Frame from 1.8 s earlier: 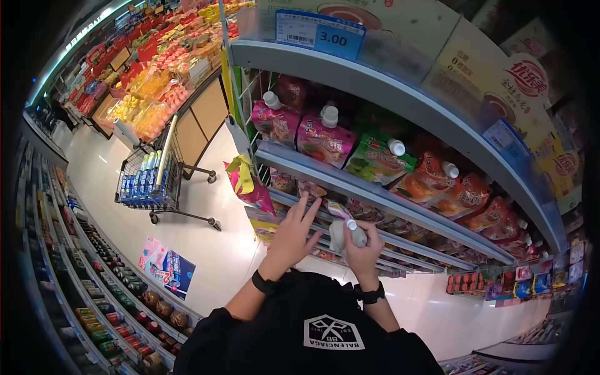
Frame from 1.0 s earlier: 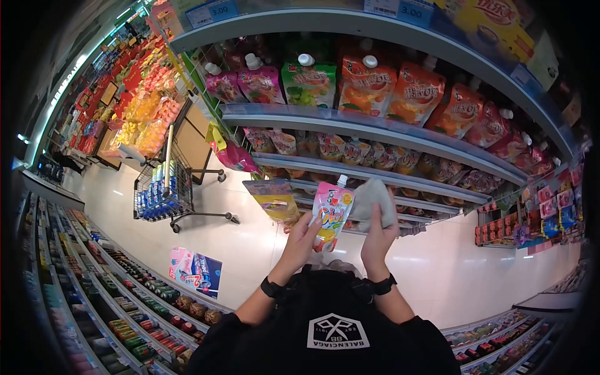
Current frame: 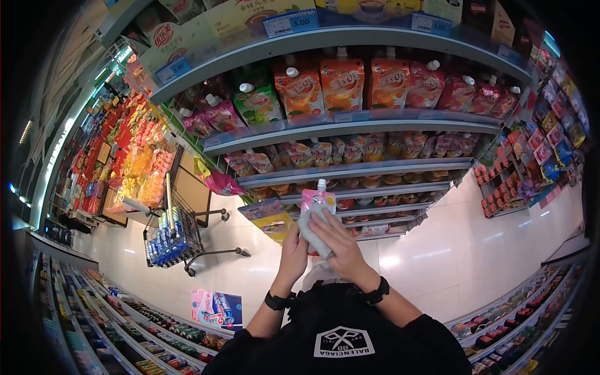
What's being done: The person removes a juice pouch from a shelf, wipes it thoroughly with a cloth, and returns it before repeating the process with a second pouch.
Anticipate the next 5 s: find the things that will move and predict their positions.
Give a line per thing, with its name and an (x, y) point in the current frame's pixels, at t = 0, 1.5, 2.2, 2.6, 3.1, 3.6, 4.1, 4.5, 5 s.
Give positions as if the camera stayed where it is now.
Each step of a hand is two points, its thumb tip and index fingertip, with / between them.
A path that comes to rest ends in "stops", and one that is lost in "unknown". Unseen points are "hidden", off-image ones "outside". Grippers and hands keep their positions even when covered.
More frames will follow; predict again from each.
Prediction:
gray cloth: (316, 232) (310, 212) (285, 203) (304, 211) (297, 200) (300, 181) (306, 168) (303, 168) (323, 189)
pink juice pouch: (318, 212) (298, 199) (289, 193) (272, 190) (285, 193) (280, 172) (284, 167) (272, 165) (281, 158)
pink juice pouch: hidden hidden hidden hidden hidden hidden hidden (293, 153) (310, 174)
left hand: (305, 230)/(309, 220) (301, 216)/(301, 199) (281, 201)/(296, 193) (260, 194)/(273, 181) (290, 198)/(278, 184) (269, 184)/(273, 166) (272, 173)/(273, 162) (270, 169)/(269, 162) (276, 171)/(264, 167)
right hand: (326, 246)/(313, 222) (306, 229)/(304, 201) (293, 215)/(276, 195) (311, 216)/(296, 209) (291, 198)/(290, 184) (291, 182)/(283, 165) (296, 168)/(299, 154) (304, 156)/(308, 152) (327, 174)/(330, 170)

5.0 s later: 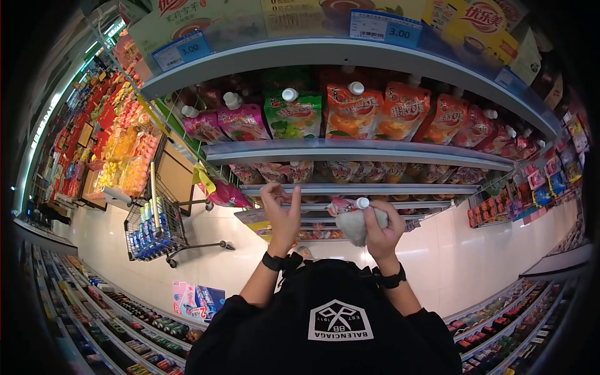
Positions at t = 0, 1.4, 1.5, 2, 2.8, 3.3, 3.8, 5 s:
gray cloth: (358, 225) (310, 302) (298, 318) (335, 328) (301, 342) (300, 314) (323, 302) (353, 215)
pink juice pouch: (345, 206) (312, 308) (297, 281) (299, 308) (304, 297) (304, 299) (293, 271) (330, 196)
left hand: (296, 189)/(280, 183) (298, 301)/(314, 284) (284, 297)/(304, 282) (289, 317)/(304, 298) (281, 308)/(321, 296) (285, 303)/(307, 290) (290, 273)/(288, 254) (321, 205)/(328, 186)
right hand: (364, 209)/(367, 204) (317, 319)/(305, 303) (306, 331)/(292, 317) (332, 324)/(330, 312) (303, 351)/(292, 344) (302, 326)/(298, 309) (322, 305)/(319, 287) (354, 215)/(343, 197)

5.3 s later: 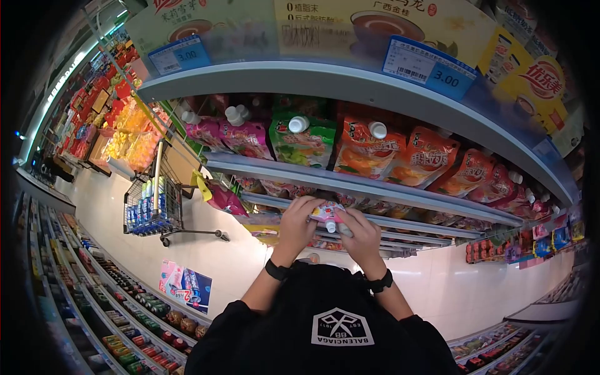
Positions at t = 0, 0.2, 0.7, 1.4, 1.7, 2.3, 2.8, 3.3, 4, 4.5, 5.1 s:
gray cloth: (344, 228) (349, 214) (352, 221) (359, 270) (377, 261) (339, 292) (367, 298) (361, 304) (334, 281) (325, 275) (346, 279)
pink juice pouch: (326, 215) (310, 199) (306, 197) (325, 196) stops
blue juice pouch: hidden hidden (350, 199) (348, 255) (349, 256) (335, 264) (372, 290) (363, 292) (339, 263) (333, 250) (318, 248)
left hand: (315, 217)/(322, 201) (313, 204)/(307, 194) (314, 197)/(296, 188) (336, 247)/(349, 231) (341, 253)/(351, 250) (319, 265)/(336, 256) (347, 283)/(355, 279) (338, 276)/(349, 268) (312, 260)/(339, 245) (304, 248)/(333, 239) (315, 243)/(313, 220)
right hand: (345, 230)/(338, 211) (346, 216)/(351, 198) (354, 209)/(359, 206) (363, 261)/(368, 250) (391, 247)/(398, 233) (338, 310)/(330, 294) (361, 309)/(365, 297) (360, 295)/(358, 283) (328, 299)/(327, 277) (322, 295)/(312, 274) (346, 283)/(339, 273)

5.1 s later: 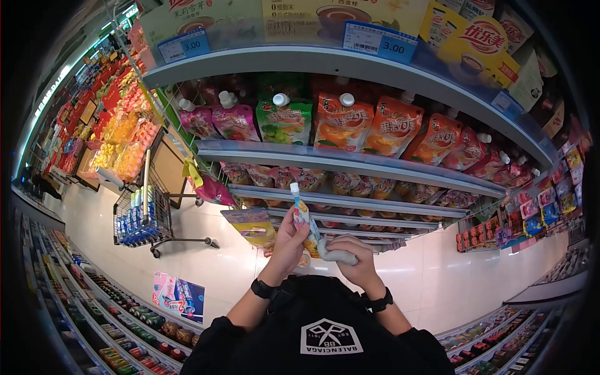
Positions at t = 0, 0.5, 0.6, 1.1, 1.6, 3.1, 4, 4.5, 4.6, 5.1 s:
gray cloth: (336, 254) (336, 238) (345, 232) (357, 198) (361, 200) (349, 245) (272, 335) (293, 355) (299, 348) (289, 356)
blue juice pouch: (305, 221) (327, 224) (329, 212) (328, 191) (321, 183) (326, 180) stops
blue juice pouch: hidden hidden hidden hidden (355, 183) (327, 258) (263, 292) (256, 332) (264, 337) (267, 343)
left hand: (302, 221)/(299, 203) (324, 225)/(328, 209) (318, 218)/(328, 202) (316, 195)/(318, 181) (321, 187)/(314, 173) (320, 249)/(340, 248) (249, 298)/(274, 287) (244, 333)/(264, 319) (249, 338)/(266, 325) (263, 349)/(253, 328)
right hand: (336, 258)/(328, 248) (334, 232)/(334, 214) (338, 230)/(335, 213) (348, 196)/(353, 184) (364, 187)/(369, 185) (354, 256)/(366, 234) (280, 345)/(262, 333) (292, 347)/(289, 338) (301, 343)/(298, 334) (281, 357)/(277, 341)

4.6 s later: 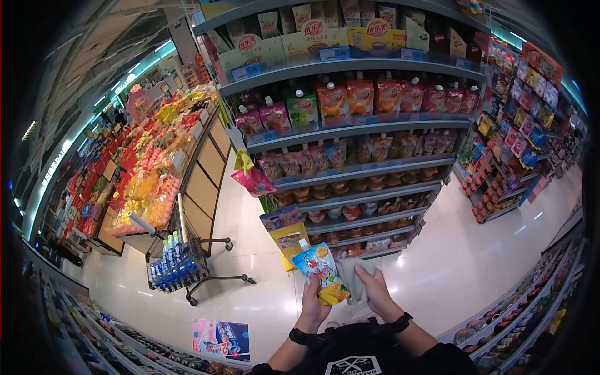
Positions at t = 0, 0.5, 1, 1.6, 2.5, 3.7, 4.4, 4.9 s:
gray cloth: (355, 278) (349, 288) (313, 294) (325, 259) (343, 228) (375, 193) (364, 169) (373, 163)
blue juice pouch: (322, 273) (326, 274) (312, 260) (324, 283) (339, 258) (360, 183) (360, 156) hidden
left hand: (309, 273)/(321, 262) (324, 274)/(311, 260) (295, 266)/(319, 249) (309, 280)/(327, 270) (329, 250)/(342, 247) (367, 183)/(359, 176) (355, 156)/(356, 145) (352, 150)/(347, 143)
right hand: (356, 268)/(351, 266) (342, 287)/(335, 278) (317, 310)/(304, 295) (328, 276)/(318, 260) (346, 242)/(342, 222) (367, 194)/(368, 181) (360, 163)/(362, 153) (374, 152)/(371, 151)

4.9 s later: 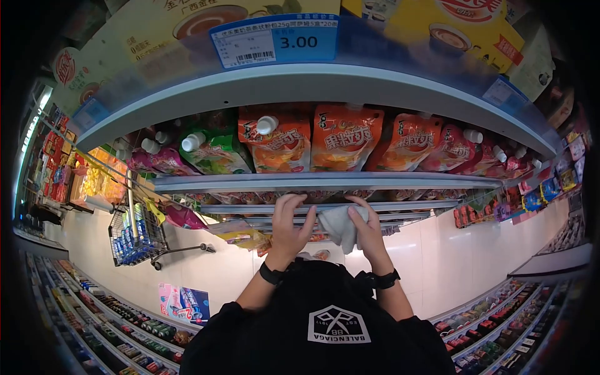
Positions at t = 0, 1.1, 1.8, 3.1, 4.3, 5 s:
gray cloth: (341, 225) (344, 218) (349, 228) (362, 221) (321, 280) (303, 331)
blue juice pouch: hidden hidden hidden (350, 197) (312, 239) (287, 276)
left hand: (312, 207)/(304, 196) (334, 227)/(328, 223) (345, 235)/(340, 206) (332, 210)/(325, 190) (294, 249)/(315, 241) (272, 284)/(289, 274)
right hand: (349, 209)/(345, 199) (360, 223)/(367, 210) (347, 241)/(353, 217) (359, 211)/(363, 206) (323, 292)/(316, 274) (304, 338)/(295, 325)

